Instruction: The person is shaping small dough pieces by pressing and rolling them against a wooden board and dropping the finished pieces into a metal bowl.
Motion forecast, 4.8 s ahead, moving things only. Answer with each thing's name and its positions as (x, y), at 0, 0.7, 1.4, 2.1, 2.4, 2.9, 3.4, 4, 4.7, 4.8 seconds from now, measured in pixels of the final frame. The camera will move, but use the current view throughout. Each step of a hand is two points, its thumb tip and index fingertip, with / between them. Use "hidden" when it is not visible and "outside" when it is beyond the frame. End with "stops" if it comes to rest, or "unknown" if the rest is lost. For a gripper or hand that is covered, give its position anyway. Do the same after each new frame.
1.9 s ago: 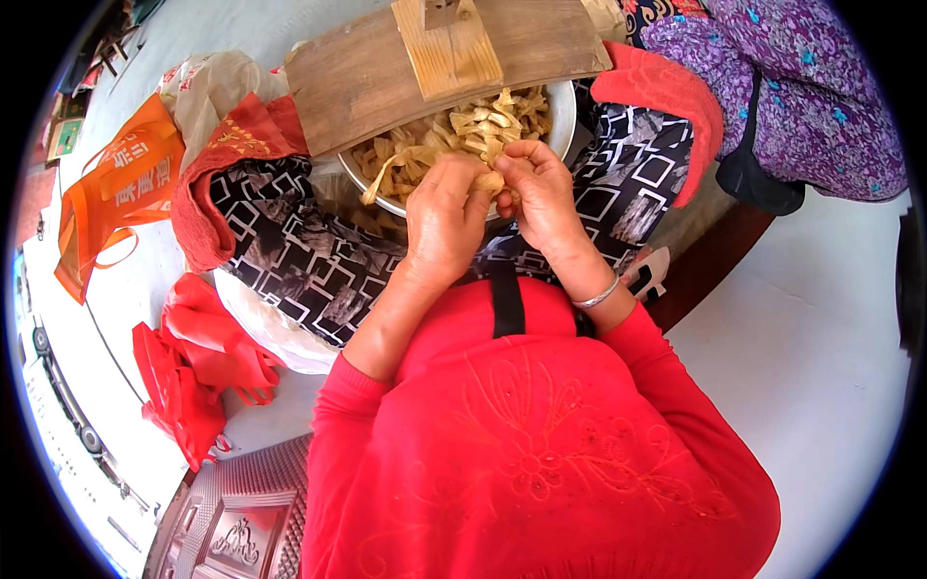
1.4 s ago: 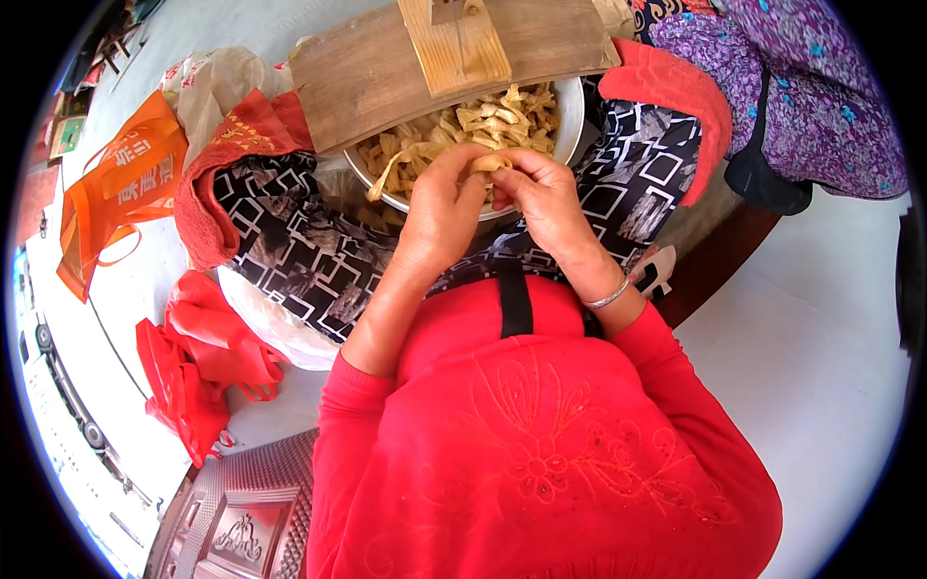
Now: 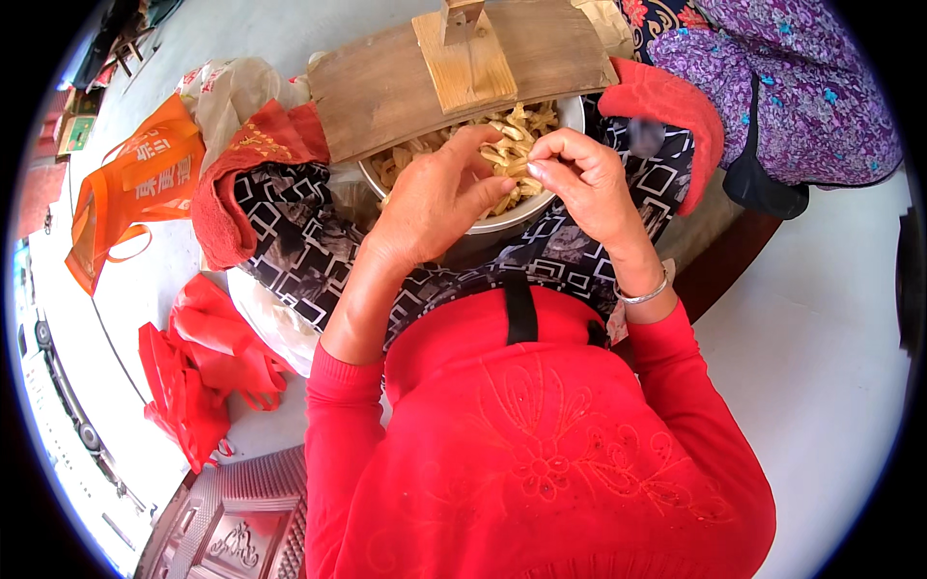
long pale yellow dough strip: (513, 169) (498, 160) (467, 71) (440, 173) (478, 175) (475, 213) (471, 228) (409, 263) (547, 187) (528, 178)
left hand: (504, 180)/(486, 158) (483, 170)/(476, 168) (449, 73)/(449, 72) (453, 153)/(449, 139) (464, 182)/(453, 160) (468, 215)/(456, 213) (475, 258)/(478, 256) (222, 229)/(230, 235) (532, 211)/(523, 218) (540, 205)/(532, 212)
right hand: (534, 166)/(535, 166) (525, 159)/(526, 160) (502, 70)/(502, 71) (533, 122)/(517, 109) (510, 168)/(497, 161) (525, 186)/(517, 167) (489, 277)/(479, 212) (584, 265)/(582, 253) (563, 206)/(568, 161) (542, 188)/(552, 164)

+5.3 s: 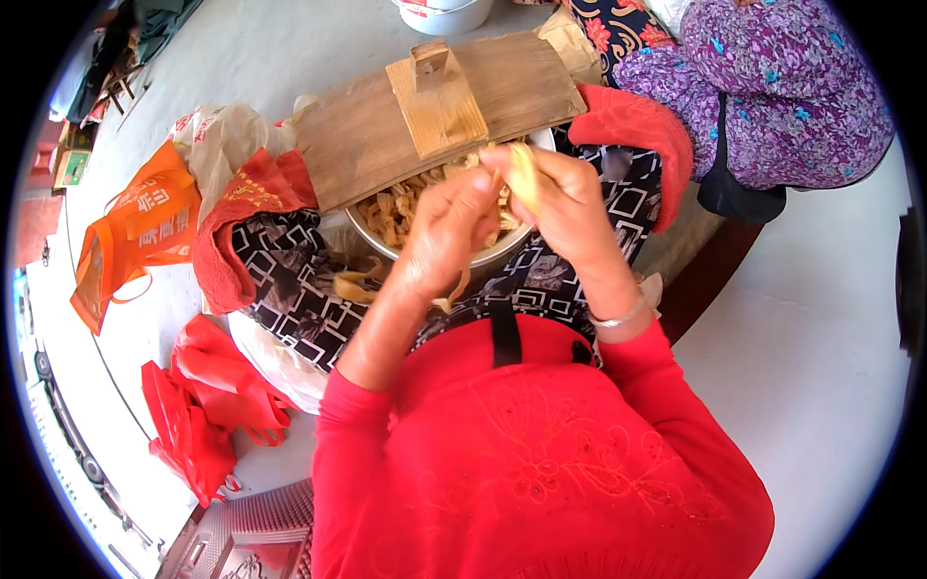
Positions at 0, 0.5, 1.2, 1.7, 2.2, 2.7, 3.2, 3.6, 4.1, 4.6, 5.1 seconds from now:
long pale yellow dough strip: (521, 177) (496, 179) (504, 180) (498, 203) (499, 164) (473, 192) (476, 182) (448, 154) (449, 126) (393, 121) (448, 190)
left hand: (495, 177)/(511, 179) (496, 201)/(497, 203) (496, 204)/(509, 197) (474, 208)/(484, 189) (485, 171)/(480, 173) (451, 207)/(449, 198) (467, 189)/(468, 192) (431, 155)/(436, 165) (424, 124)/(432, 126) (395, 120)/(401, 118) (467, 198)/(467, 198)
right hand: (504, 173)/(479, 160) (503, 166)/(507, 169) (502, 170)/(498, 157) (489, 206)/(485, 220) (493, 173)/(493, 167) (490, 186)/(497, 179) (488, 174)/(487, 180) (499, 111)/(485, 99) (500, 125)/(510, 143) (503, 136)/(513, 143) (478, 208)/(499, 209)

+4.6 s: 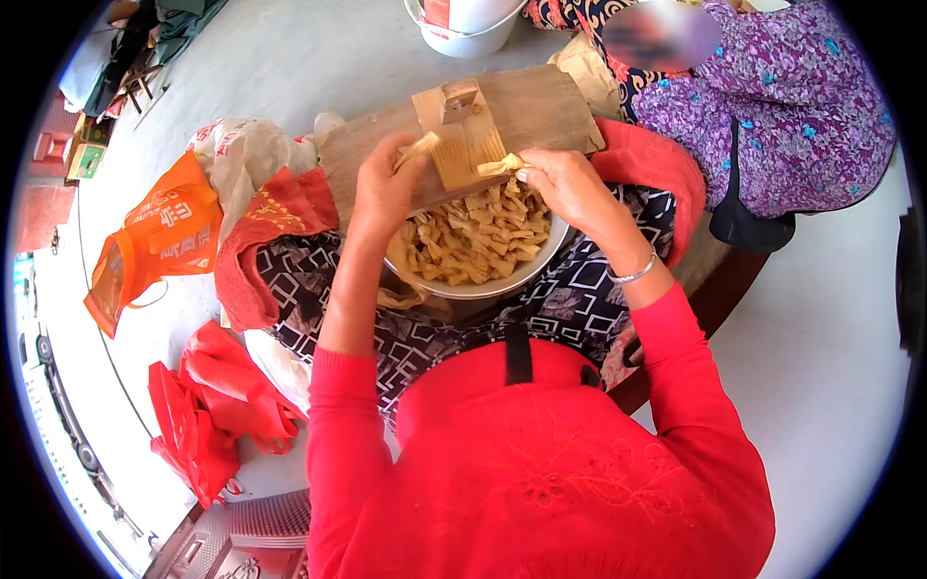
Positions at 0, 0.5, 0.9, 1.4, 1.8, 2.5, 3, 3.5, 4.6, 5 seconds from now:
long pale yellow dough strip: (416, 151) (468, 223) (492, 197) (501, 201) (512, 304) (512, 205) (513, 241) (510, 236) (464, 152) (473, 186)
left hand: (418, 150)/(424, 148) (487, 232)/(486, 231) (495, 251)/(498, 253) (515, 247)/(529, 249) (515, 237)/(508, 246) (506, 230)/(509, 226) (510, 255)/(513, 226) (499, 258)/(508, 272) (446, 144)/(446, 149) (486, 188)/(490, 190)
right hand: (523, 170)/(532, 177) (497, 242)/(517, 243) (473, 237)/(485, 222) (505, 224)/(519, 213) (508, 320)/(506, 326) (514, 205)/(516, 198) (509, 237)/(498, 240) (527, 195)/(523, 194) (486, 146)/(489, 148) (484, 185)/(480, 175)

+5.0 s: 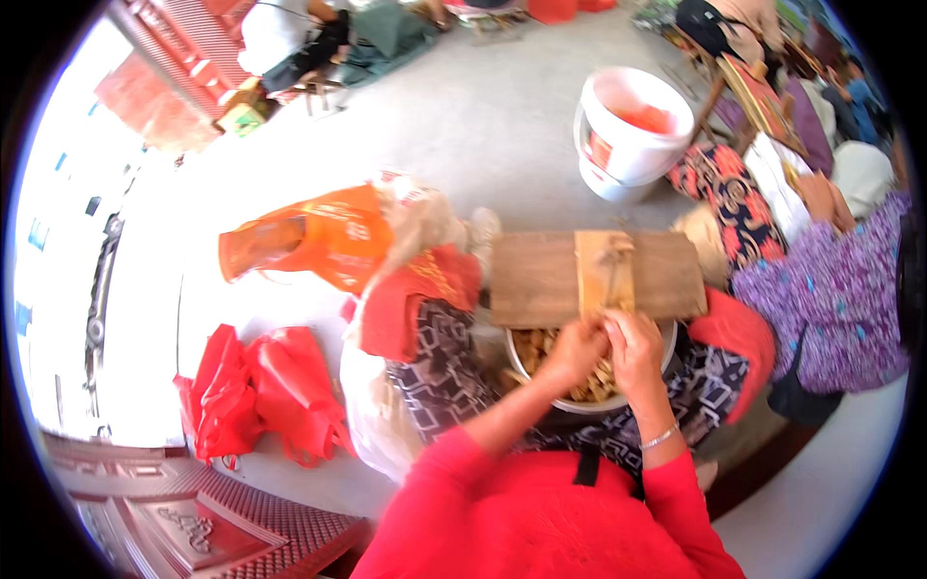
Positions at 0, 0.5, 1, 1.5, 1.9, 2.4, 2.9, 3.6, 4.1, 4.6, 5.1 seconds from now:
long pale yellow dough strip: (600, 321) (632, 373) (604, 338) (602, 365) (607, 353) (598, 353) (603, 294) (539, 284) (573, 324) (595, 351) (609, 393)
left hand: (608, 326)/(610, 329) (611, 336)/(620, 353) (601, 359)/(607, 355) (595, 375)/(602, 354) (581, 361)/(582, 363) (588, 353)/(586, 350) (584, 293)/(585, 294) (526, 290)/(535, 295) unknown
right hand: (610, 323)/(609, 315) (620, 371)/(607, 373) (608, 336)/(606, 327) (601, 363)/(589, 364) (626, 346)/(627, 336) (610, 351)/(606, 350) (625, 288)/(625, 288) (663, 318)/(645, 312) outside (600, 357)/(610, 347) (601, 390)/(586, 383)

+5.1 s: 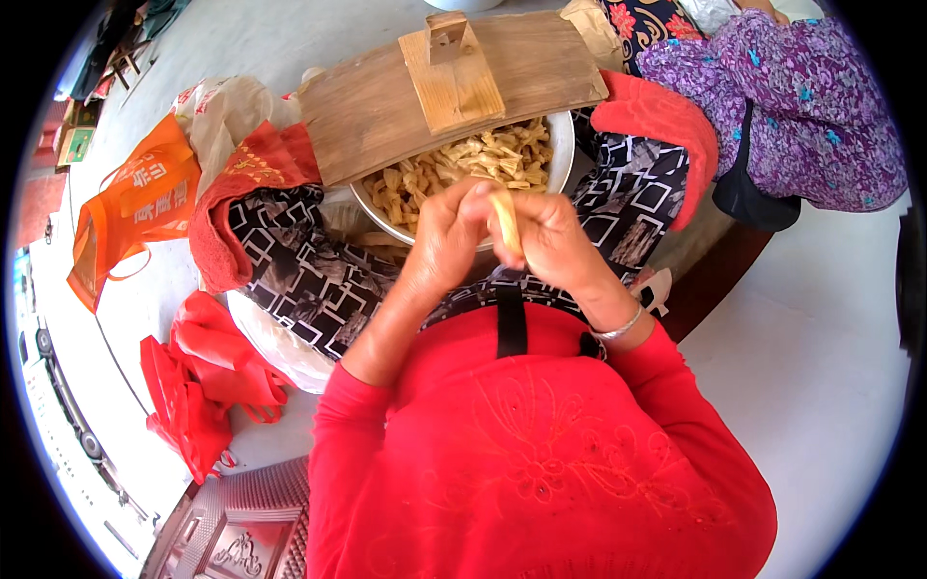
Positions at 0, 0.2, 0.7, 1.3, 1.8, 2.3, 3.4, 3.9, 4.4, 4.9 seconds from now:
long pale yellow dough strip: (505, 220) (501, 175) (504, 195) (493, 178) (489, 154) (451, 95) (737, 341) (506, 155) (509, 187) (506, 177)
left hand: (490, 188)/(499, 200) (501, 204)/(513, 189) (492, 205)/(491, 182) (472, 194)/(472, 193) (470, 159)/(468, 158) (425, 92)/(429, 91) (691, 283)/(706, 268) (499, 185)/(503, 178) (498, 194)/(506, 167) (497, 198)/(507, 156)
right hand: (490, 219)/(467, 216) (499, 172)/(487, 154) (497, 197)/(491, 201) (507, 170)/(507, 160) (504, 140)/(495, 141) (483, 85)/(478, 85) (686, 343)/(661, 339) (508, 156)/(508, 145) (503, 185)/(493, 192) (505, 179)/(496, 177)

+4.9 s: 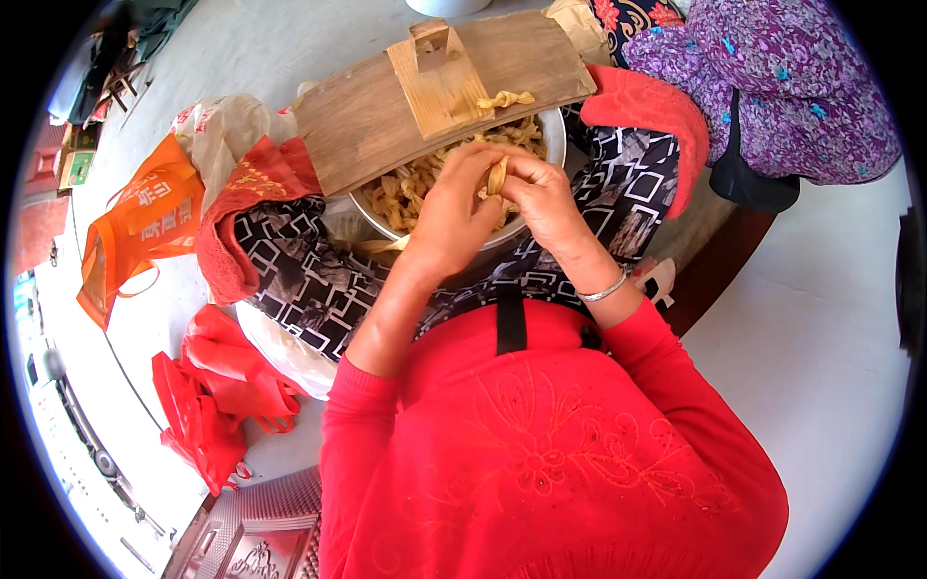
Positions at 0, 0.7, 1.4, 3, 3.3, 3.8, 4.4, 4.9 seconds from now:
long pale yellow dough strip: (497, 177) (494, 175) (484, 165) (467, 182) (476, 244) (547, 184) (496, 191) (495, 157)
left hand: (489, 198)/(496, 156) (477, 193)/(487, 204) (454, 177)/(448, 179) (465, 170)/(475, 179) (448, 237)/(442, 242) (532, 215)/(545, 185) (486, 202)/(487, 175) (483, 166)/(486, 161)
right hand: (495, 179)/(486, 178) (519, 142)/(521, 139) (515, 167)/(516, 143) (459, 154)/(468, 149) (480, 214)/(509, 221) (537, 180)/(514, 160) (490, 185)/(485, 199) (488, 173)/(488, 165)

